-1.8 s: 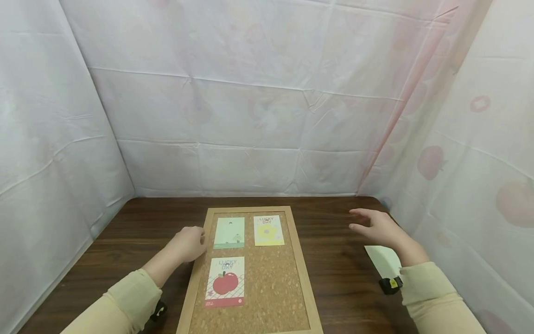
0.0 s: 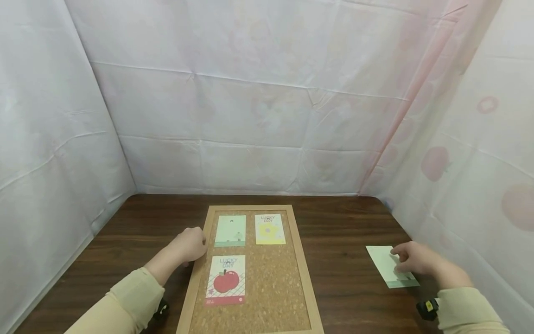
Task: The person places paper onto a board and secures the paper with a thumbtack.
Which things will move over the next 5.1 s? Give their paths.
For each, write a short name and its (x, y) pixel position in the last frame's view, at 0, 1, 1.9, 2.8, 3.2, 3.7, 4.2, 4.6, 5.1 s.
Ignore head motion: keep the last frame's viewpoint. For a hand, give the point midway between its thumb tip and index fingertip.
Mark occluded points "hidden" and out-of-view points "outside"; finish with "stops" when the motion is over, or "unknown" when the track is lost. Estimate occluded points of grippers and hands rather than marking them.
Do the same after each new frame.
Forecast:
light green note paper: (391, 266) (364, 258) (363, 257) (362, 257) (363, 256) (362, 255) (358, 254) (351, 246) (345, 236)
right hand: (395, 264) (366, 259) (369, 253) (366, 255) (365, 255) (368, 250) (367, 248) (362, 242) (358, 232)

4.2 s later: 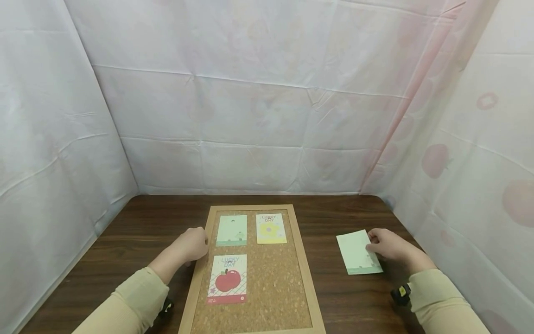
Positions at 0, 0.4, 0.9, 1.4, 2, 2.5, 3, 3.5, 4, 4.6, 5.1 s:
light green note paper: (359, 252) (352, 244) (345, 234) (336, 229) (318, 236) (299, 249) (284, 264) (276, 272) stops
right hand: (368, 246) (363, 240) (359, 231) (349, 226) (330, 233) (310, 244) (293, 254) (286, 257) (283, 268) stops

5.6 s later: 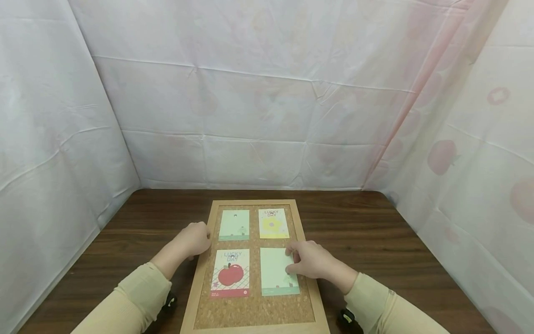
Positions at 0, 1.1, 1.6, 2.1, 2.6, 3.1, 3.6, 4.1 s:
left hand: (205, 245) (206, 245) (206, 245) (207, 231) (198, 204) (193, 208) (189, 225) (191, 226)

